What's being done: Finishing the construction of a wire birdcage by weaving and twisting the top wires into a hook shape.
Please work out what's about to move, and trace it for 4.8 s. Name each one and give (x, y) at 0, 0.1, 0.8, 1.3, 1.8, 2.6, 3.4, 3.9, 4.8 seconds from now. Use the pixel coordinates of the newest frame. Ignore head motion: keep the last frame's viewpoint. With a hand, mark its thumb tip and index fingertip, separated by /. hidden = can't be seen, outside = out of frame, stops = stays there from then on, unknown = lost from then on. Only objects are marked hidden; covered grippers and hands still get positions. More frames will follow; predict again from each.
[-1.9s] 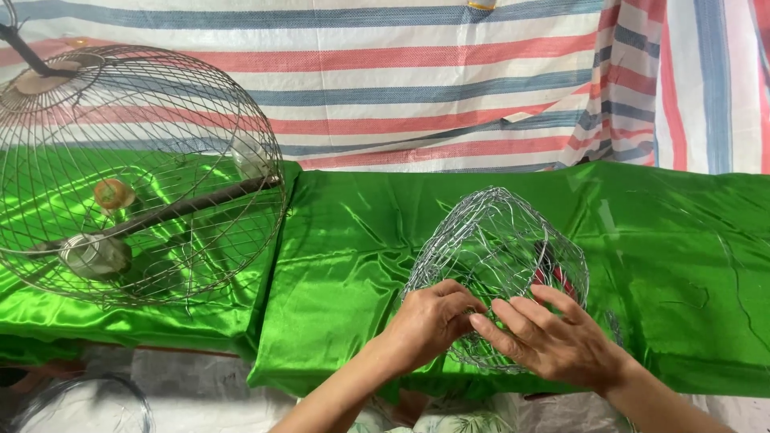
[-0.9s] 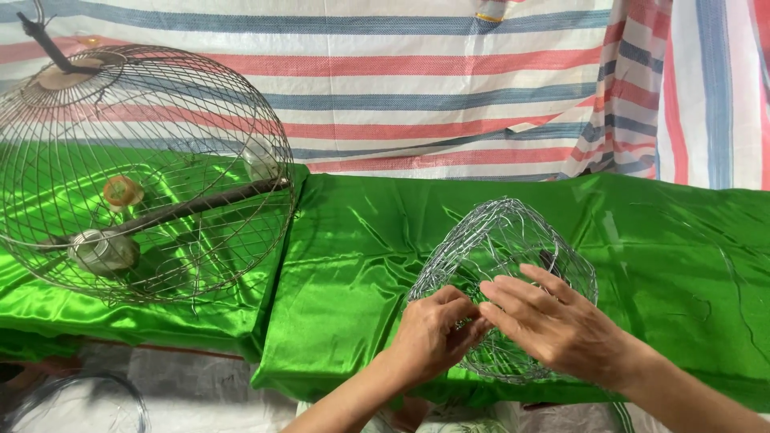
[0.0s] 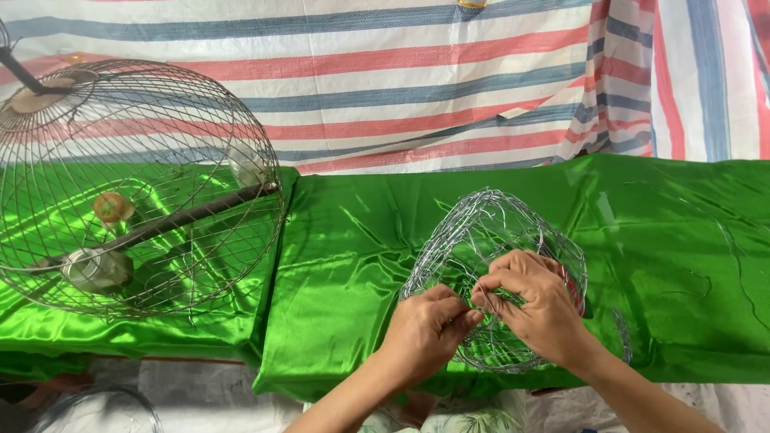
small silver wire birdcage: (496, 281) (495, 281) (507, 279) (508, 276) (512, 277) (514, 274) (511, 280) (508, 283) (509, 276)
left hand: (479, 313)/(462, 323) (480, 311)/(462, 314) (491, 315)/(464, 301) (487, 304)/(459, 294) (494, 294)/(465, 291) (520, 316)/(481, 294) (505, 302)/(479, 288) (495, 297)/(480, 293) (503, 275)/(486, 277)
right hand: (475, 301)/(479, 292) (474, 303)/(477, 299) (497, 310)/(497, 308) (522, 332)/(516, 318) (499, 354)/(499, 353) (497, 327)/(504, 327) (519, 335)/(498, 326) (489, 329)/(483, 324) (495, 324)/(504, 310)

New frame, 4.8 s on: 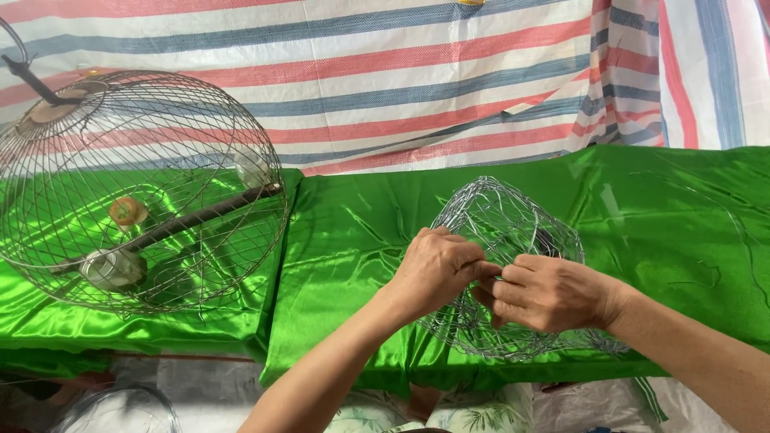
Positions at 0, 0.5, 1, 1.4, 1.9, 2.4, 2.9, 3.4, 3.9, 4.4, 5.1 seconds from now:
small silver wire birdcage: (503, 267) (503, 268) (500, 269) (497, 271) (491, 271) (491, 268) (491, 270) (490, 273) (487, 273) (496, 276) (504, 279)
left hand: (496, 266)/(480, 269) (495, 265)/(478, 273) (499, 267)/(462, 281) (503, 275)/(463, 294) (496, 275)/(469, 293) (501, 282)/(455, 299) (494, 291)/(451, 306) (497, 299)/(461, 316) (499, 302)/(473, 314) (483, 288)/(479, 280) (446, 274)/(428, 234)
right hand: (490, 315)/(499, 301) (476, 301)/(493, 304) (464, 306)/(490, 302) (467, 307)/(476, 297) (463, 312)/(463, 300) (483, 328)/(503, 301) (470, 332)/(483, 302) (474, 327)/(483, 322) (476, 324)/(488, 309) (497, 317)/(502, 301) (564, 330)/(572, 310)

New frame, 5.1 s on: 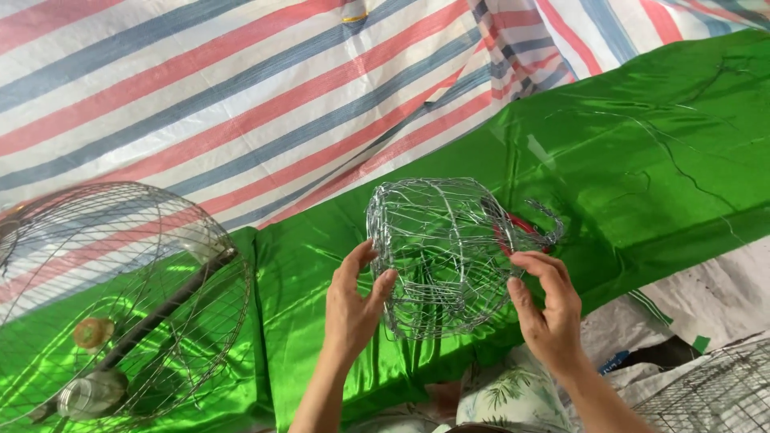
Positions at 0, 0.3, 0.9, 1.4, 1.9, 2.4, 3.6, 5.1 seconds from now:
small silver wire birdcage: (448, 256) (445, 254) (422, 257) (365, 242) (390, 254) (397, 266) (398, 259) (381, 263)
left hand: (393, 273)/(370, 242) (406, 267)/(369, 236) (361, 302)/(351, 283) (336, 321)/(327, 311) (395, 338)/(390, 330) (421, 353)/(414, 345) (400, 342)/(403, 333) (359, 329)/(327, 287)
right hand: (514, 281)/(516, 260) (533, 306)/(536, 283) (504, 320)/(486, 315) (418, 273)/(422, 229) (421, 287)/(421, 249) (464, 288)/(456, 259) (454, 296)/(472, 248) (403, 337)/(410, 299)

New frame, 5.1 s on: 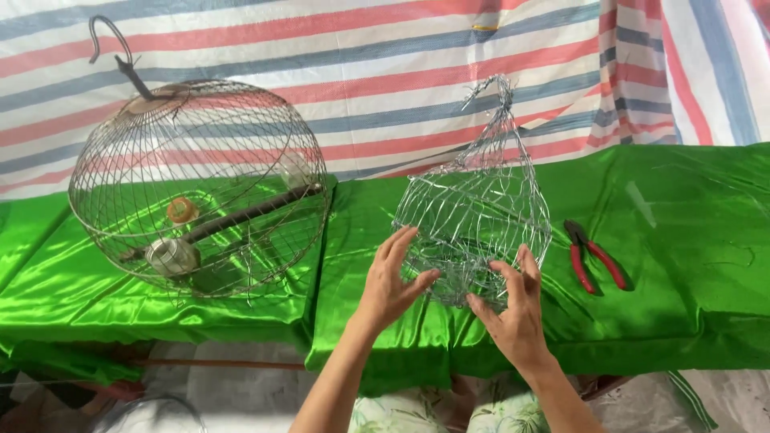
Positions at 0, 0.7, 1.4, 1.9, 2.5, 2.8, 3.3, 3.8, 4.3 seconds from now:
small silver wire birdcage: (475, 224) (469, 230) (462, 220) (466, 227) (473, 231) (471, 233) (476, 236) (481, 236) (483, 239)
left hand: (437, 273)/(416, 229) (431, 261)/(421, 256) (420, 255)/(413, 253) (429, 263)/(421, 256) (443, 274)/(433, 263) (440, 277)/(429, 264) (437, 280)/(440, 271) (444, 284)/(445, 271) (437, 284)/(444, 274)
right hand: (470, 300)/(488, 268) (471, 300)/(499, 262) (488, 296)/(494, 274) (485, 294)/(497, 279) (507, 301)/(518, 285) (507, 298)/(515, 273) (504, 296)/(514, 280) (515, 305)/(521, 290) (522, 305)/(532, 287)

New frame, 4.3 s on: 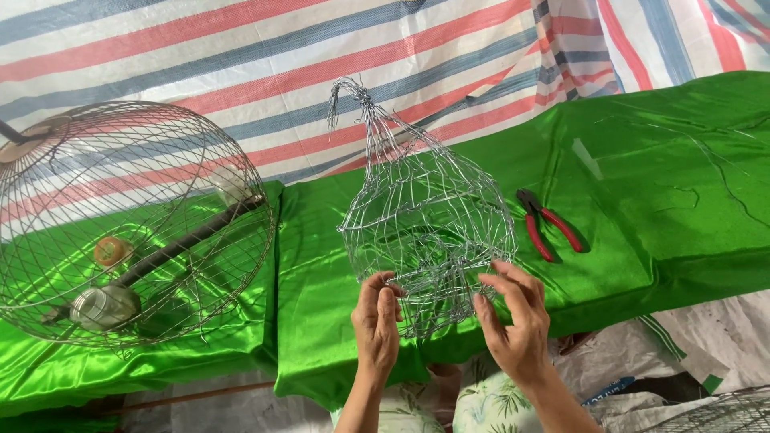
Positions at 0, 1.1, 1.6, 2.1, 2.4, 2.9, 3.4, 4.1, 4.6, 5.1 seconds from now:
left hand: (386, 291)/(395, 277) (379, 277)/(377, 263) (369, 271)/(365, 257) (426, 296)/(413, 287) (410, 287)/(409, 287) (395, 284)/(383, 277) (395, 280)/(385, 280) (365, 311)/(358, 311) (363, 323)/(353, 312) (346, 432)/(333, 413)
right hand: (476, 297)/(484, 277) (473, 295)/(471, 281) (460, 299)/(460, 284) (445, 300)/(446, 283) (434, 304)/(436, 288) (424, 308)/(421, 297) (526, 289)/(526, 278) (471, 328)/(468, 311) (461, 328)/(463, 314) (461, 336)/(464, 303)

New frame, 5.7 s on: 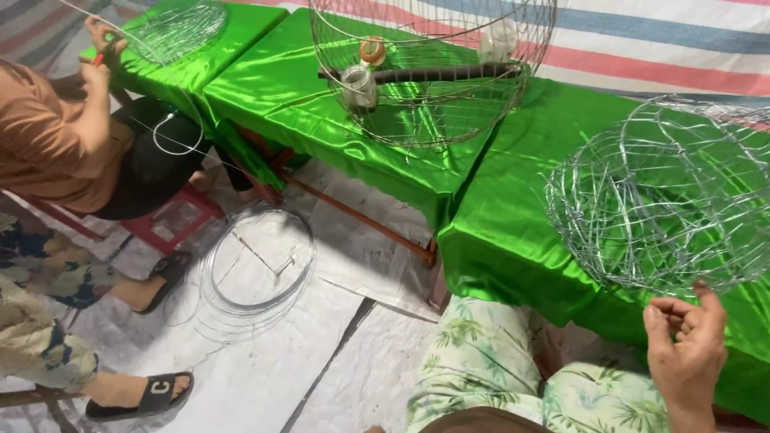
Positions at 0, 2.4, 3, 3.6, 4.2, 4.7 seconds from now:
right hand: (653, 308)/(697, 280) (642, 305)/(660, 294) (643, 299)/(661, 285) (640, 299)/(658, 284) (643, 304)/(657, 290) (665, 307)/(680, 289)

